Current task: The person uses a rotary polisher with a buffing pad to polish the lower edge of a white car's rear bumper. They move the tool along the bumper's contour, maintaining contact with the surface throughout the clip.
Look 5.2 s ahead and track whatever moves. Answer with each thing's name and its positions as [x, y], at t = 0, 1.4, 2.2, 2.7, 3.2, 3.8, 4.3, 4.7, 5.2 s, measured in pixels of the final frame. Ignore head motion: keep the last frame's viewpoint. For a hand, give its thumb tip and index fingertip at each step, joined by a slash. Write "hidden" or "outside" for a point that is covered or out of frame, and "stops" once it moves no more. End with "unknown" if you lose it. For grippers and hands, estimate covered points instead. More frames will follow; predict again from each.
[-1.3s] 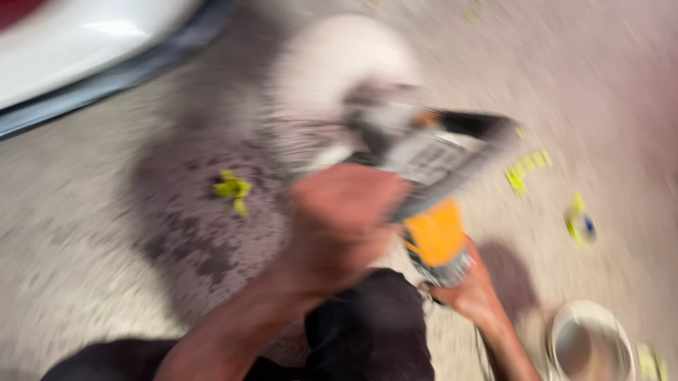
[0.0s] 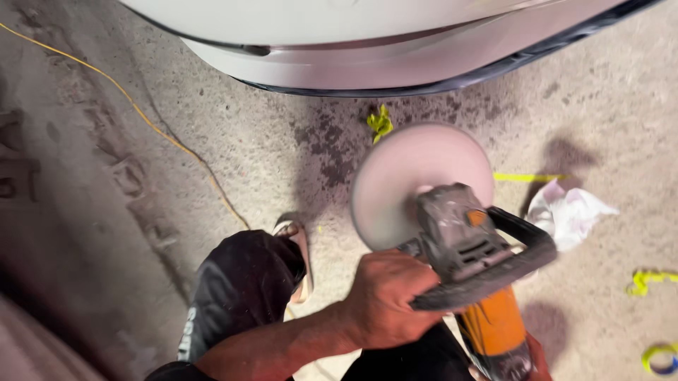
orange and grey rotary polisher with buffing pad: [475, 259] [420, 276] [467, 247] [449, 240] [355, 227] [413, 238] [448, 226] [488, 221] [512, 188]
left hand: [459, 309]/[421, 303] [362, 343]/[335, 347] [411, 309]/[379, 306] [388, 303]/[351, 296] [275, 278]/[242, 285] [341, 293]/[310, 292] [376, 296]/[336, 287] [417, 297]/[370, 285] [428, 277]/[370, 240]
right hand: [456, 300]/[490, 259] outside/[535, 367] outside/[587, 360] outside/[570, 352] outside/[485, 320] outside/[548, 334] outside/[602, 350] outside/[669, 365] outside

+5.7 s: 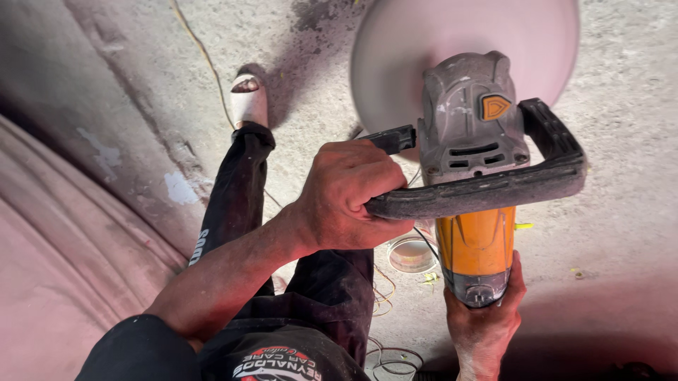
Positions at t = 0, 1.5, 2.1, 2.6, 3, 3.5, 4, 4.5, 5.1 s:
orange and grey rotary polisher with buffing pad: [475, 160] [378, 145] [452, 162] [497, 164] [527, 160] [567, 162] [624, 160] outside outside
left hand: [408, 209]/[386, 199] [315, 183]/[291, 181] [386, 211]/[367, 197] [446, 218]/[415, 209] [475, 211]/[453, 205] [528, 216]/[503, 199] [592, 221]/[573, 193] outside outside
right hand: [446, 281]/[519, 257] [386, 265]/[444, 234] [429, 282]/[501, 259] [453, 288]/[527, 264] [468, 290]/[543, 265] [484, 287]/[561, 269] [513, 292]/[590, 275] [553, 292]/[635, 280] [578, 292]/[661, 276]

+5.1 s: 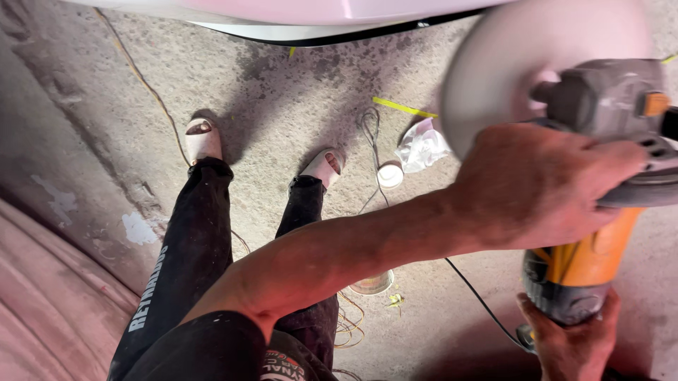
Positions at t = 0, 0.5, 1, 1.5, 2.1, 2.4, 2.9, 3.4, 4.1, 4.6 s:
orange and grey rotary polisher with buffing pad: [620, 159] [537, 172] [644, 154] [583, 170] [516, 180] [588, 170] [643, 165] [510, 184] [668, 150] [623, 157]
left hand: [623, 212]/[627, 169] [526, 235]/[506, 210] [662, 206]/[658, 171] [588, 224]/[575, 198] [495, 246]/[466, 232] [577, 232]/[557, 211] [657, 226]/[658, 181] [498, 251]/[467, 238] outside [631, 222]/[639, 178]
right hand: [522, 296]/[587, 274] [489, 303]/[546, 274] [545, 296]/[611, 276] [510, 305]/[571, 280] [493, 313]/[553, 279] [532, 319]/[601, 287] [557, 317]/[629, 292] [499, 320]/[557, 282] [569, 305]/[641, 281] [554, 303]/[617, 273]

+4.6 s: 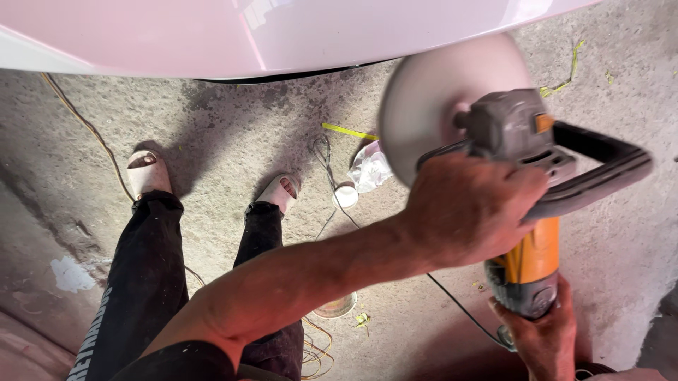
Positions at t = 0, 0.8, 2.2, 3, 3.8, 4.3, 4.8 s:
orange and grey rotary polisher with buffing pad: [528, 169] [555, 152] [442, 193] [463, 185] [527, 177] [416, 199] [346, 199]
left hand: [533, 224]/[533, 188] [564, 194]/[572, 158] [419, 264]/[400, 248] [445, 258]/[417, 242] [519, 245]/[503, 213] [368, 266]/[330, 254] [286, 253]/[251, 255]
right hand: [494, 300]/[540, 267] [510, 283]/[557, 256] [444, 311]/[483, 272] [473, 319]/[518, 275] [498, 317]/[556, 281] [422, 327]/[471, 288] [383, 323]/[427, 280]

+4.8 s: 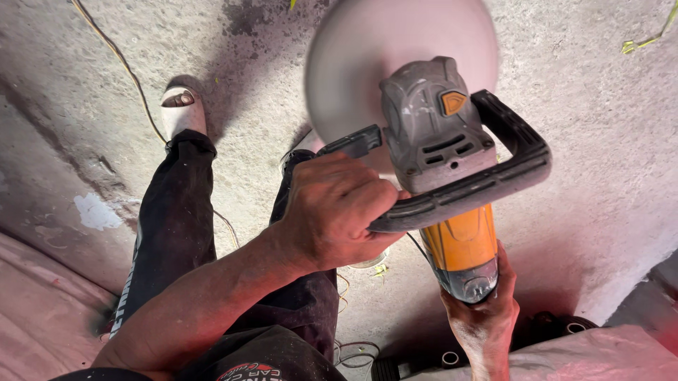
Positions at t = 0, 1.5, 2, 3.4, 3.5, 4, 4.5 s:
orange and grey rotary polisher with buffing pad: [447, 155] [543, 143] [570, 147] outside outside [542, 148] [513, 150]
left hand: [410, 209]/[380, 208] [552, 205]/[553, 198] [590, 204]/[605, 191] outside outside [585, 205]/[599, 185] [548, 213]/[557, 203]
right hand: [445, 281]/[500, 245] [508, 286]/[563, 242] [511, 291]/[568, 252] [554, 248]/[604, 235] [554, 244]/[605, 233] [467, 268]/[512, 237] [454, 271]/[502, 236]

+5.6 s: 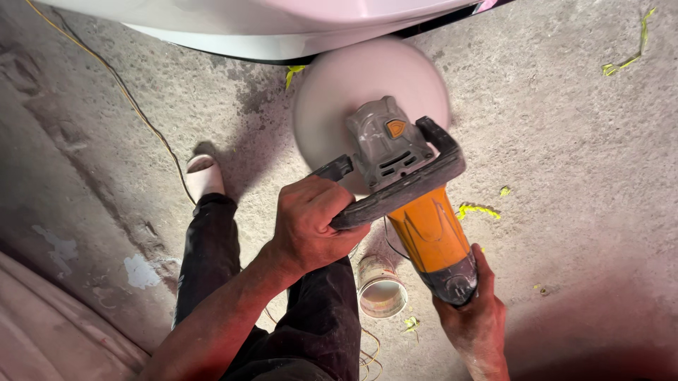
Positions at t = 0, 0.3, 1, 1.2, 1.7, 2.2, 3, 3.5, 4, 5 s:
orange and grey rotary polisher with buffing pad: [398, 169] [424, 164] [325, 172] [345, 178] [432, 171] [514, 145] [560, 120] [644, 99] [603, 111] [588, 130]
left hand: [363, 211]/[342, 212] [375, 210]/[351, 209] [281, 214]/[263, 214] [299, 219]/[276, 220] [390, 218]/[364, 218] [501, 200]/[470, 182] [567, 172]/[542, 152] outside/[654, 106] [640, 165]/[617, 131] [616, 184]/[589, 166]
right hand: [436, 291]/[481, 247] [446, 293]/[501, 256] [387, 291]/[425, 245] [401, 301]/[443, 257] [456, 309]/[512, 269] [520, 306]/[577, 260] [580, 298]/[637, 246] [632, 291]/outside [620, 297]/[674, 243] [599, 307]/[663, 257]

